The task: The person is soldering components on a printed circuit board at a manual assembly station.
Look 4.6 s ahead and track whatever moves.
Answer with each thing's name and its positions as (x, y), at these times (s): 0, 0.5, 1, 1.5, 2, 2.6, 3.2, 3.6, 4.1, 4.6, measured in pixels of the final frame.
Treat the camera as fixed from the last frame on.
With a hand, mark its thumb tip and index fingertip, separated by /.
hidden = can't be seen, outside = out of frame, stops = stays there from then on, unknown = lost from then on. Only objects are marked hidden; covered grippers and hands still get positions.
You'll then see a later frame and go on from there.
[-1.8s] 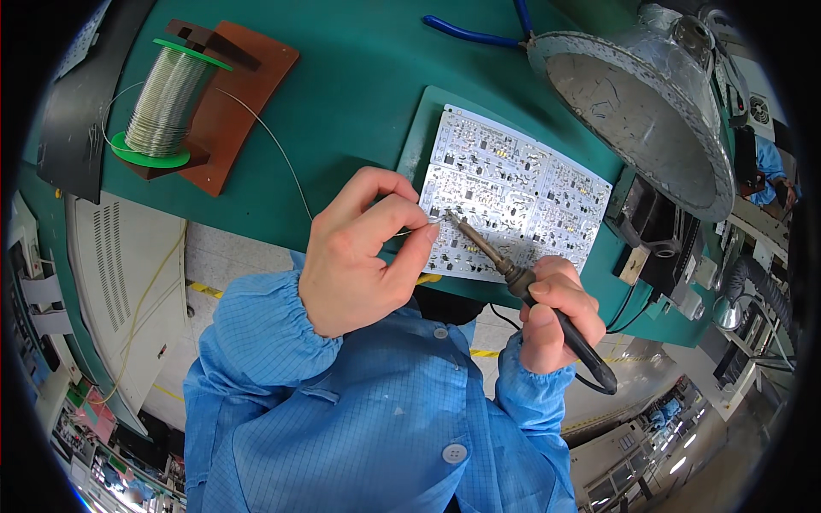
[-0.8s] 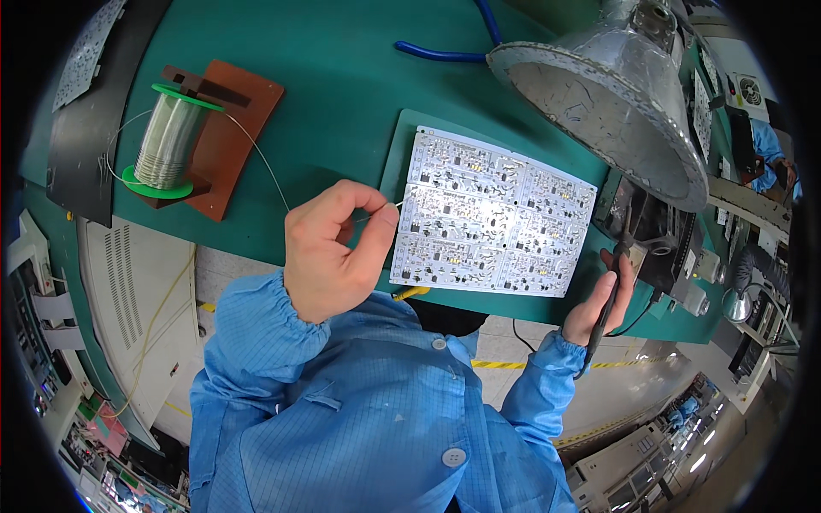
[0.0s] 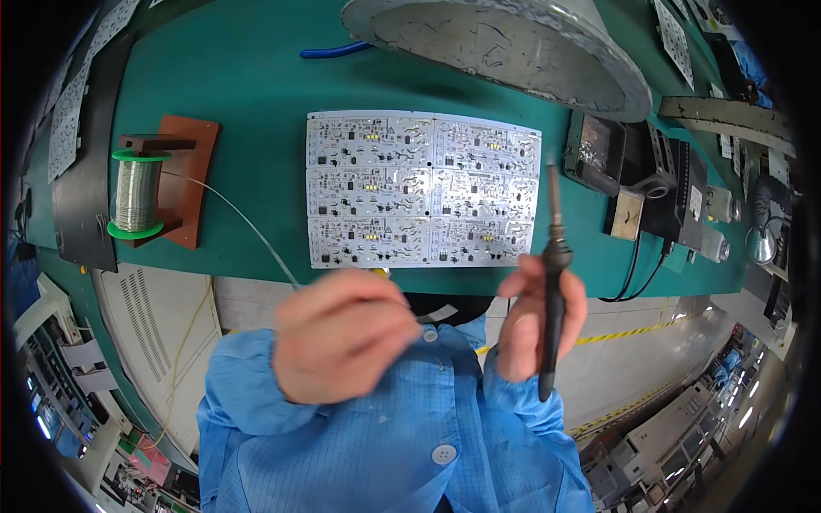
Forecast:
soldering iron: (555, 263) (577, 263) (530, 291) (525, 287) (619, 256) (580, 258) (541, 268) (546, 264) (552, 262) (598, 232)
solder wire strand: (258, 233) (279, 243) (275, 210) (273, 208) (272, 206) (273, 199) (273, 200) (273, 201) (273, 209) (229, 206)
left hand: (401, 323)/(399, 316) (431, 302)/(440, 297) (416, 251)/(410, 253) (418, 249)/(412, 251) (418, 251)/(413, 253) (424, 241)/(425, 241) (425, 238)/(426, 237) (427, 233)/(430, 234) (421, 244)/(421, 244) (323, 228)/(318, 228)
right hand: (515, 321)/(569, 269) (534, 299)/(579, 273) (535, 314)/(536, 292) (528, 305)/(528, 286) (604, 282)/(624, 245) (587, 289)/(587, 254) (555, 290)/(547, 265) (558, 277)/(553, 257) (566, 283)/(561, 259) (586, 243)/(607, 212)

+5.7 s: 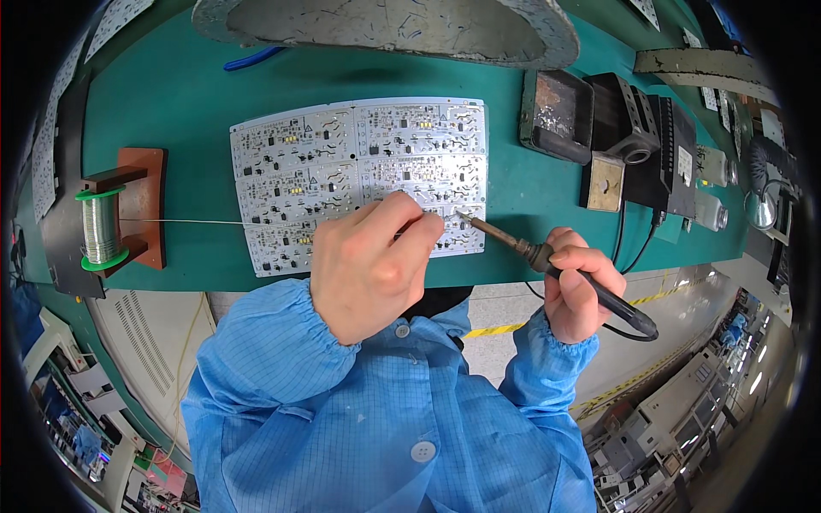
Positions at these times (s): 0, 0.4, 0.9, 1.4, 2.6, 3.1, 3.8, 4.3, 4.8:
soldering iron: (548, 260) (555, 260) (546, 256) (563, 247) (540, 217) (540, 216) (542, 212) (590, 254) (588, 232)
solder wire strand: (228, 222) (229, 212) (231, 212) (216, 227) (171, 205) (169, 203) (175, 209) (211, 215) (211, 215)
left hand: (421, 235)/(432, 226) (421, 229)/(431, 222) (427, 226)/(438, 215) (373, 234)/(367, 234) (232, 196)/(231, 195) (230, 195)/(231, 194) (235, 183)/(236, 182) (374, 353)/(372, 350) (500, 253)/(500, 232)
right hand: (566, 281)/(558, 259) (573, 284)/(562, 257) (565, 272)/(554, 251) (581, 271)/(570, 239) (501, 245)/(548, 207) (502, 247)/(547, 205) (510, 231)/(548, 196) (579, 264)/(605, 233) (575, 242)/(600, 214)

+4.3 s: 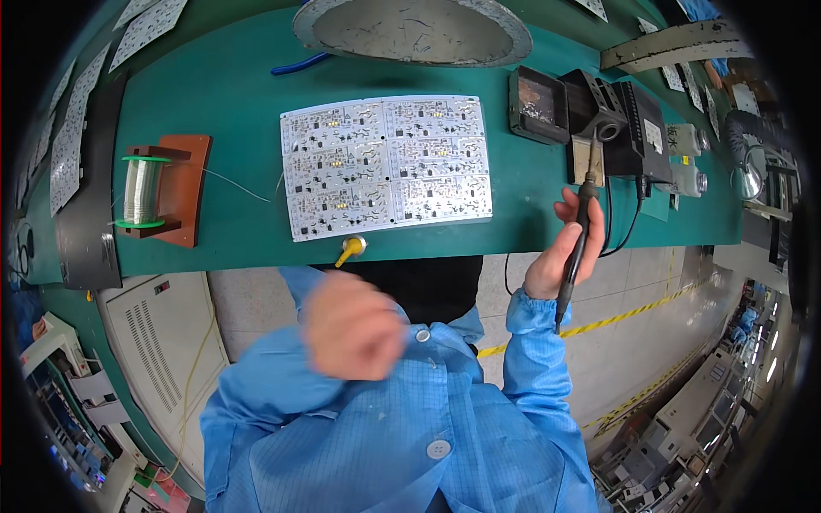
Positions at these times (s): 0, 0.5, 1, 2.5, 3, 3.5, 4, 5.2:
soldering iron: (582, 215) (577, 200) (575, 196) (548, 186) (510, 174) (498, 166) (503, 156) (517, 180)
solder wire strand: (250, 194) (250, 194) (250, 194) (250, 194) (250, 167) (260, 165) (262, 165) (208, 203)
left hand: (399, 323)/(397, 317) (505, 247)/(503, 228) (506, 244)/(502, 225) (301, 206)/(285, 178) (386, 180)/(391, 167) (380, 167)/(383, 159) (384, 163)/(388, 156) (270, 182)/(269, 180)
right hand: (574, 223)/(592, 197) (568, 208)/(586, 185) (568, 202)/(584, 181) (551, 224)/(561, 183) (530, 194)/(523, 169) (510, 177)/(506, 162) (520, 158)/(507, 148) (533, 200)/(529, 180)

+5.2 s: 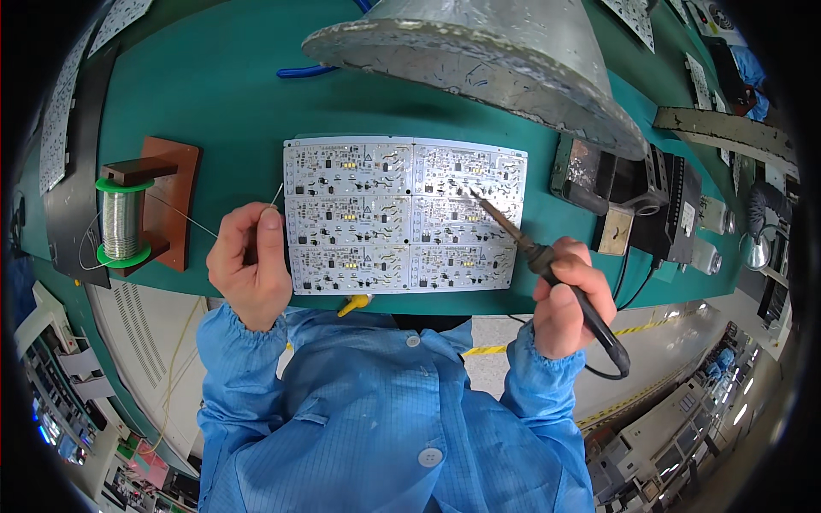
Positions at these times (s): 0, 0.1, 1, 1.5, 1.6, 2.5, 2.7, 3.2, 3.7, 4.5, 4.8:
soldering iron: (546, 264) (534, 259) (588, 243) (587, 246) (595, 258) (576, 234) (586, 240) (590, 259) (562, 271) (518, 298) (466, 309)
solder wire strand: (199, 224) (202, 228) (199, 225) (192, 222) (194, 222) (194, 221) (195, 221) (196, 226) (199, 229) (248, 305) (249, 312)
left hand: (269, 214)/(269, 210) (270, 214)/(271, 211) (261, 216)/(267, 201) (254, 214)/(257, 198) (256, 214)/(258, 204) (263, 215)/(262, 221) (265, 215)/(264, 221) (270, 216)/(269, 220) (289, 249)/(288, 245) (396, 348)/(403, 342) (407, 353)/(413, 348)
right hand: (558, 294)/(559, 266) (545, 287)/(545, 259) (576, 263)/(600, 235) (579, 264)/(593, 237) (589, 277)/(599, 247) (586, 246)/(579, 222) (596, 261)/(590, 233) (560, 275)/(590, 248) (513, 286)/(563, 263) (476, 330)/(519, 312) (446, 334)/(468, 325)

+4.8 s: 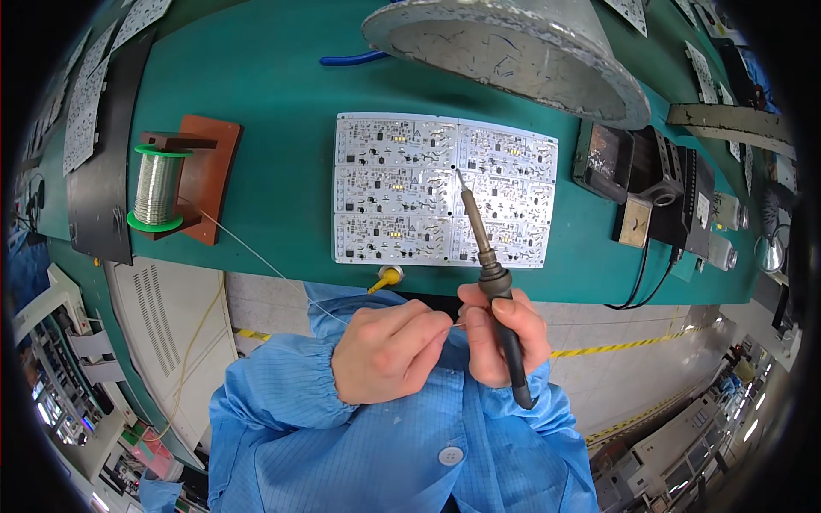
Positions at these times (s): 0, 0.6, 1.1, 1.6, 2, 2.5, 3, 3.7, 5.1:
soldering iron: (496, 285) (607, 237) (612, 235) (615, 228) (612, 221) (601, 235) (583, 218) (621, 260) (599, 269)
white circuit board panel: (445, 191) (445, 191) (445, 191) (445, 191) (445, 191) (445, 191) (445, 191) (470, 283) (455, 285)
solder wire strand: (282, 276) (224, 225) (230, 247) (225, 241) (225, 241) (219, 236) (218, 243) (320, 159) (320, 159)
left hand: (436, 333)/(443, 325) (314, 223)/(313, 222) (312, 200)/(314, 198) (310, 202)/(310, 202) (319, 201)/(315, 211) (307, 196)/(303, 175) (320, 194)/(319, 176) (295, 259)/(264, 254) (308, 264)/(259, 254)
right hand: (475, 313)/(500, 298) (604, 252)/(615, 224) (607, 244)/(616, 217) (607, 241)/(618, 215) (603, 237)/(615, 214) (580, 256)/(606, 230) (544, 236)/(589, 209) (585, 315)/(622, 257) (528, 310)/(563, 285)

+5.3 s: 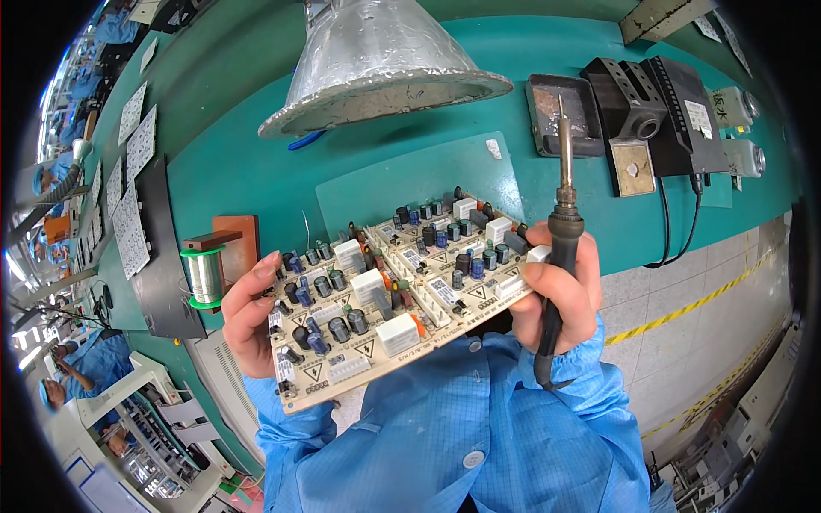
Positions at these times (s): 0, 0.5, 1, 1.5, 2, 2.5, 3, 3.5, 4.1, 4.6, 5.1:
soldering iron: (566, 235) (563, 223) (585, 214) (592, 223) (600, 219) (606, 208) (590, 230) (575, 199) (580, 223) (572, 242) (592, 225)
white circuit board panel: (400, 292) (399, 283) (409, 281) (429, 285) (455, 295) (482, 297) (425, 291) (412, 304) (400, 306) (392, 309) (172, 104)
left hand: (291, 306)/(266, 304) (293, 301)/(260, 295) (343, 291)/(281, 293) (338, 290)/(297, 305) (369, 307)/(308, 316) (405, 314)/(320, 337) (374, 299)/(309, 301) (304, 271)/(275, 281) (288, 274)/(282, 258) (280, 276)/(281, 264) (131, 131)/(124, 144)
right hand: (504, 299)/(530, 263) (498, 286)/(529, 251) (542, 261)/(557, 237) (556, 264)/(570, 235) (579, 263)/(580, 233) (587, 255)/(593, 233) (535, 266)/(561, 249) (553, 262)/(562, 226) (539, 285)/(565, 252) (503, 288)/(556, 264) (560, 249)/(579, 229)

